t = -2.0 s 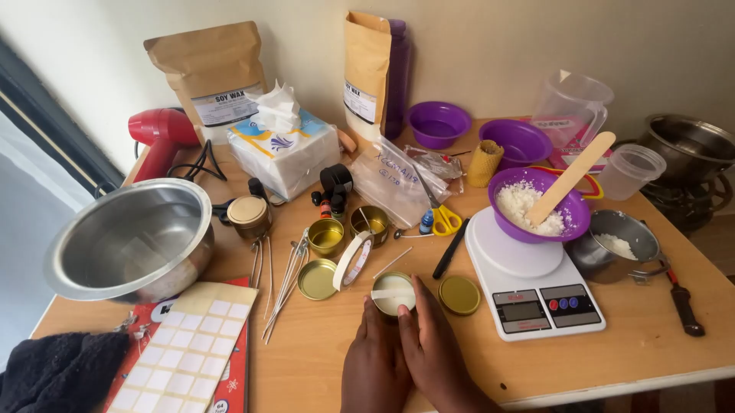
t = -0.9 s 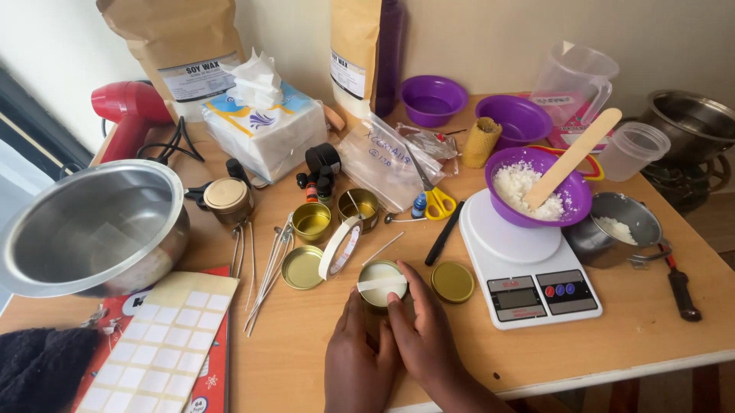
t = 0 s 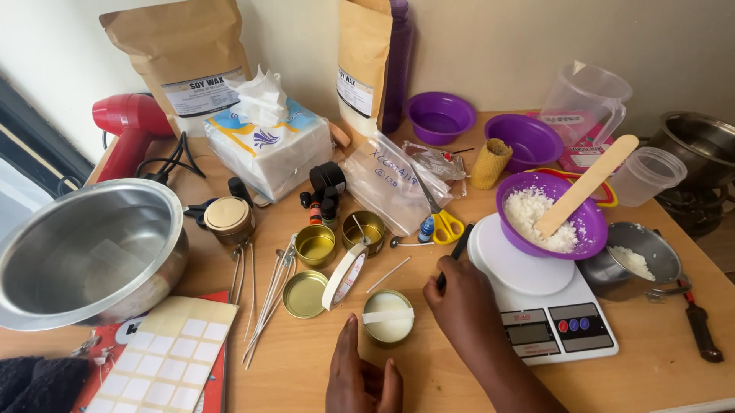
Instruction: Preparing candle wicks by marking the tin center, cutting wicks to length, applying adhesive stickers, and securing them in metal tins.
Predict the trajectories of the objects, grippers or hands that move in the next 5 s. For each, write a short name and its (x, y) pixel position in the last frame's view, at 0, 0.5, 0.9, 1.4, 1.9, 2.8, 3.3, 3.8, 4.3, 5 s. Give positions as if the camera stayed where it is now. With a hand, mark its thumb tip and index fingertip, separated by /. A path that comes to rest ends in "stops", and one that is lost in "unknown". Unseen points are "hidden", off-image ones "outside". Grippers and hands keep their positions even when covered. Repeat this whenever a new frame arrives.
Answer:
gold tin filled with white wax: (388, 318) (388, 318) (388, 318) (388, 318) (388, 318) (388, 318) (392, 317) (417, 245) (411, 241) (405, 239)
black pen-shaped craft knife: (458, 250) (458, 249) (460, 255) (459, 256) (460, 253) (457, 242) (475, 235) (521, 238) (515, 246) (493, 254)
black pen cap: (442, 279) (448, 279) (446, 284) (442, 286) (419, 294) (412, 251) (412, 251) hidden hidden hidden
strip of white tape: (388, 315) (388, 315) (388, 315) (388, 315) (388, 315) (388, 315) (394, 315) (418, 243) (412, 242) (404, 241)
left hand: (388, 364)/(353, 319) (387, 364)/(364, 326) (384, 365)/(369, 329) (381, 365)/(369, 334) (379, 366)/(367, 340) (389, 371)/(365, 336) (408, 349)/(364, 284) (430, 269)/(408, 219) (423, 259)/(400, 212) (411, 258)/(395, 210)
right hand: (436, 281)/(441, 287) (437, 283)/(440, 274) (436, 285)/(439, 280) (431, 293)/(433, 286) (410, 315)/(410, 295) (439, 264)/(455, 283) (481, 250)/(471, 262) (481, 201)/(486, 188) (475, 226)/(464, 226) (453, 233)/(451, 237)

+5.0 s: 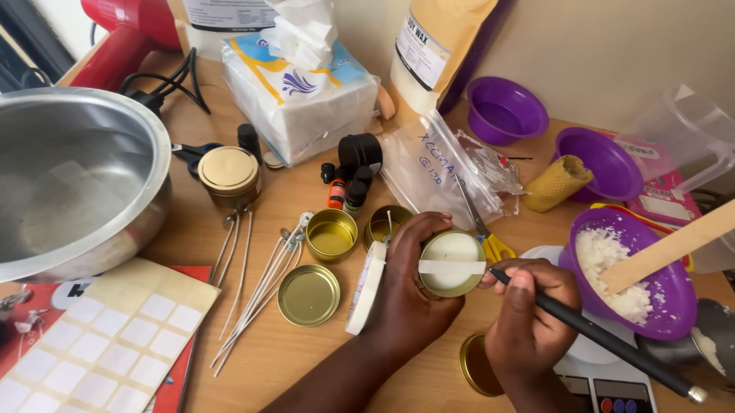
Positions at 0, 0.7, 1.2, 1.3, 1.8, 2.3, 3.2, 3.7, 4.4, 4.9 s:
gold tin filled with white wax: (451, 264) (454, 266) (452, 267) (452, 266) (452, 267) (452, 267) (459, 265) (466, 270) stops
black pen-shaped craft knife: (591, 333) (590, 325) (588, 327) (589, 326) (588, 324) (587, 322) (535, 348) stops
left hand: (450, 289)/(449, 224) (453, 292)/(453, 226) (455, 290)/(452, 228) (456, 290)/(451, 227) (455, 290)/(452, 227) (456, 291)/(451, 227) (446, 288)/(461, 231) (450, 294)/(479, 239) stops
right hand: (521, 275)/(513, 277) (517, 274)/(508, 271) (516, 273)/(507, 270) (514, 274)/(508, 272) (514, 274)/(509, 271) (514, 272)/(506, 272) (466, 295)/(472, 287) stops

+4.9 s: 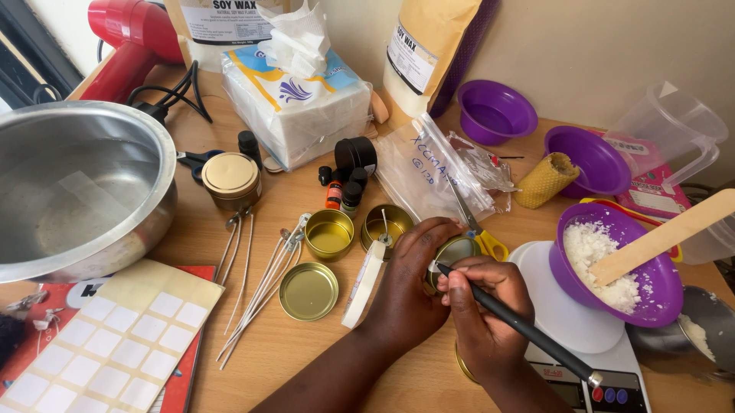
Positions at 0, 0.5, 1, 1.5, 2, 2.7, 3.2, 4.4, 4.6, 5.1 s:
gold tin filled with white wax: (455, 257) (455, 257) (454, 258) (452, 262) (440, 257) (435, 252) (435, 254) (436, 253) stops
black pen-shaped craft knife: (517, 321) (518, 321) (533, 323) (546, 222) (568, 314) (551, 321) (554, 323) (555, 323) (555, 325) (509, 343)
roll of white tape: (364, 283) (364, 283) (364, 283) (343, 279) (347, 304) stops
strip of white tape: (438, 266) (437, 266) (441, 267) (452, 264) (440, 259) (436, 254) stops
left hand: (443, 280)/(462, 228) (443, 282)/(463, 228) (451, 284)/(459, 228) (462, 286)/(438, 222) (447, 281)/(427, 218) (446, 268)/(422, 216) (446, 267)/(423, 217) (445, 271)/(423, 218) (448, 270)/(423, 218) (432, 279)/(438, 213)
right hand: (458, 278)/(463, 276) (458, 278)/(462, 276) (471, 278)/(476, 278) (487, 236)/(486, 244) (514, 270)/(514, 266) (500, 271)/(495, 272) (499, 272)/(495, 275) (501, 274)/(496, 277) (503, 275)/(495, 279) (452, 302)/(455, 290)

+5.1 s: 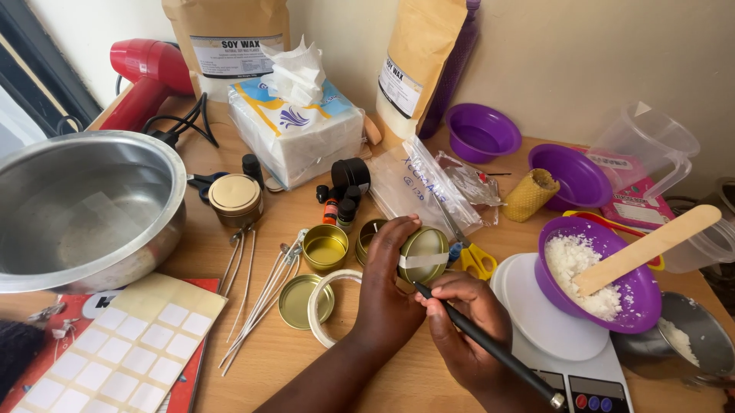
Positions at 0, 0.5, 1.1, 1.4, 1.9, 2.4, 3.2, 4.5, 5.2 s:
gold tin filled with white wax: (423, 257) (430, 257) (434, 260) (434, 260) (435, 260) (435, 260) (434, 259) (410, 264) (413, 269)
black pen-shaped craft knife: (486, 341) (485, 327) (482, 332) (483, 330) (483, 329) (484, 329) (495, 337) (440, 296) (440, 296)
strip of white tape: (424, 260) (429, 266) (431, 270) (431, 269) (431, 269) (431, 269) (432, 269) (414, 245) (418, 249)
left hand: (418, 286)/(420, 225) (420, 288)/(431, 233) (426, 284)/(436, 237) (425, 284)/(435, 237) (423, 285)/(435, 236) (421, 287)/(435, 235) (424, 289)/(434, 235) (429, 272)/(419, 240) (425, 267)/(422, 264)
right hand: (433, 305)/(436, 294) (437, 295)/(438, 285) (433, 297)/(436, 287) (433, 296)/(435, 286) (432, 295)/(435, 284) (434, 294)/(435, 285) (443, 294)/(446, 287) (447, 275)/(447, 261) (444, 279)/(451, 256)

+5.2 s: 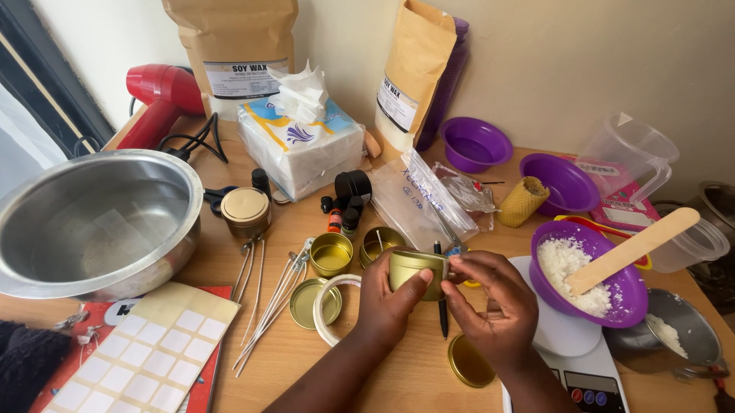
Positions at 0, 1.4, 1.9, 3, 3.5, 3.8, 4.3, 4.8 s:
gold tin filled with white wax: (417, 274) (405, 272) (402, 270) (407, 270) (408, 267) (405, 258) (403, 263) (398, 264)
candle wick with metal tab: hidden hidden hidden hidden (439, 281) (450, 254) (442, 275) (432, 283)
strip of white tape: (421, 255) (408, 255) (404, 253) (411, 256) (410, 252) (407, 244) (406, 248) (401, 248)
left hand: (428, 271)/(425, 269) (414, 269)/(409, 243) (410, 265)/(406, 243) (420, 272)/(412, 243) (417, 265)/(411, 243) (416, 255)/(406, 234) (406, 253)/(408, 241) (406, 255)/(403, 241)
right hand: (446, 282)/(452, 260) (415, 309)/(404, 281) (421, 299)/(413, 287) (424, 297)/(418, 282) (449, 259)/(440, 251) (453, 264)/(452, 246) (437, 284)/(443, 271) (435, 289)/(433, 278)

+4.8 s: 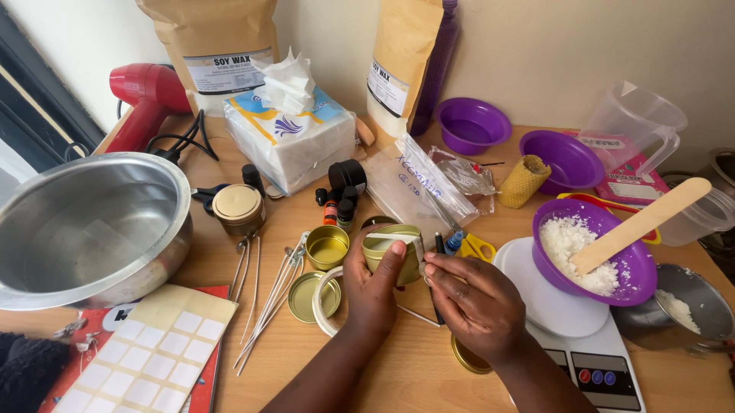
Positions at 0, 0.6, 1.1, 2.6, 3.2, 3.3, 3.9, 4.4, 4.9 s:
gold tin filled with white wax: (392, 254) (390, 254) (392, 253) (389, 254) (385, 251) (386, 252) (396, 256) (404, 259) (421, 263)
candle wick with metal tab: (427, 271) (427, 267) (429, 283) (426, 285) (430, 310) stops
strip of white tape: (394, 236) (393, 238) (394, 237) (391, 237) (387, 234) (388, 234) (398, 240) (408, 242) (434, 255)
left hand: (399, 243)/(396, 229) (401, 243)/(395, 230) (405, 243)/(394, 228) (407, 240)/(395, 233) (393, 237)/(391, 228) (395, 237)/(392, 230) (416, 241)/(403, 240) (420, 247)/(410, 243) (449, 266)/(430, 250)
right hand: (431, 277)/(427, 266) (431, 279)/(428, 263) (434, 275)/(429, 265) (433, 274)/(430, 263) (407, 292)/(405, 283) (410, 281)/(410, 270) (431, 265)/(429, 260) (442, 269)/(443, 271) (484, 249)/(478, 249)

